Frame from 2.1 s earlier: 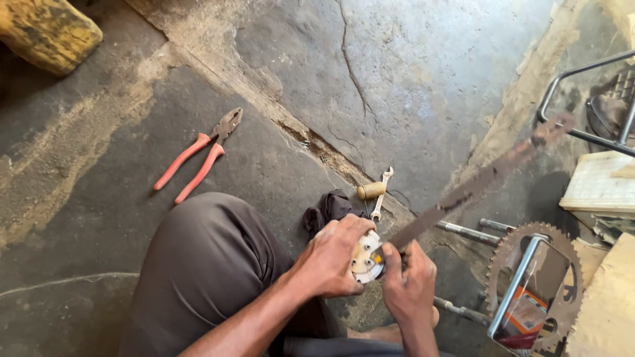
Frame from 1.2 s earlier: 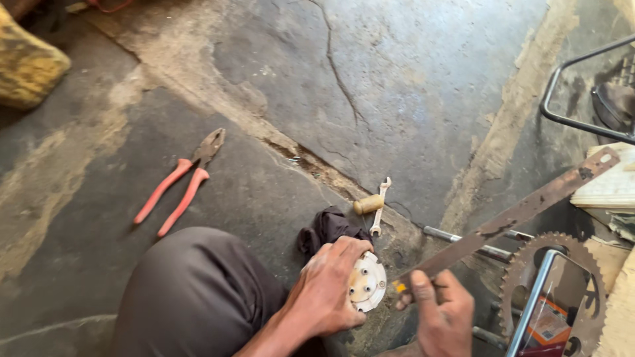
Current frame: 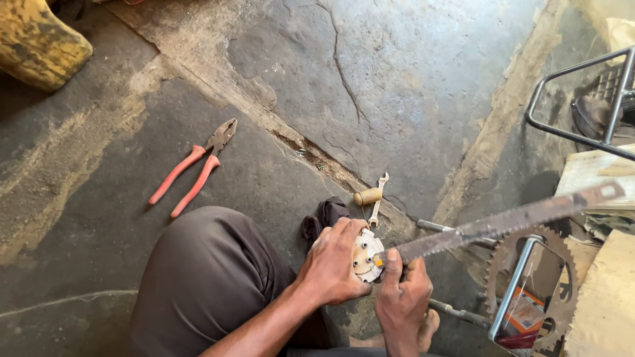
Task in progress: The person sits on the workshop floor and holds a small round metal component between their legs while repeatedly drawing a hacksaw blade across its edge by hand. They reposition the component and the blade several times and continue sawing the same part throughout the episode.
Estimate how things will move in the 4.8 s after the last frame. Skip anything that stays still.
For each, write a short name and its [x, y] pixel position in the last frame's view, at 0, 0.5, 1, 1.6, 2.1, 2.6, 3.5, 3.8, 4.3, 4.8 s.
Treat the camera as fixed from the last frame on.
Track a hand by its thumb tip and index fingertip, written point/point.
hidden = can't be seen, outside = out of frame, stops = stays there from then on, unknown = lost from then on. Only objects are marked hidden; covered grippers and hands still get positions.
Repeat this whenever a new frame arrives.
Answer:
small round white metal component: [365, 256] [363, 254] [363, 248] [361, 249] [365, 248] [366, 249] [360, 255] [356, 259] [359, 262] [352, 249]
long rusty hacksaw blade: [499, 225] [509, 268] [509, 248] [506, 257] [506, 254] [501, 250] [510, 260] [492, 235] [493, 261] [502, 263]
left hand: [366, 281]/[364, 225] [373, 269]/[360, 224] [375, 266]/[356, 218] [371, 269]/[355, 218] [374, 271]/[357, 219] [372, 273]/[356, 217] [364, 284]/[351, 221] [361, 288]/[351, 228] [364, 286]/[354, 231] [365, 276]/[343, 218]
right hand: [394, 255]/[395, 263] [393, 255]/[395, 261] [391, 251]/[394, 264] [389, 255]/[393, 261] [392, 257]/[393, 260] [393, 255]/[396, 260] [422, 267]/[413, 269] [393, 266]/[391, 270] [381, 262]/[387, 275] [382, 248]/[383, 258]

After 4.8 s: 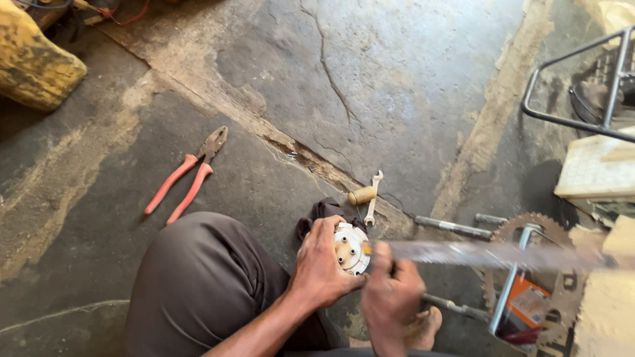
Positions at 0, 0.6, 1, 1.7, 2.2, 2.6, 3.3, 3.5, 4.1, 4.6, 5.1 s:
small round white metal component: [349, 249] [354, 248] [356, 243] [361, 248] [357, 241] [362, 250] [365, 252] [366, 253] [367, 251] stops
long rusty hacksaw blade: [501, 256] [415, 317] [502, 276] [518, 263] [526, 222] [492, 194] [505, 224] [509, 234] stops
left hand: [363, 276]/[338, 219] [368, 255]/[341, 218] [381, 273]/[344, 209] [366, 266]/[357, 214] [361, 260]/[348, 207] [363, 277]/[367, 220] [366, 277]/[368, 219] [368, 279]/[368, 223] [370, 273]/[367, 219] [372, 279]/[369, 223] [377, 274]/[370, 220]
right hand: [379, 247]/[381, 257] [370, 255]/[376, 272] [399, 243]/[394, 249] [385, 247]/[386, 259] [399, 237]/[394, 244] [395, 239]/[395, 251] [399, 241]/[400, 253] [402, 246]/[400, 258] [403, 248]/[404, 260] [405, 251]/[408, 261] [403, 251]/[409, 263]

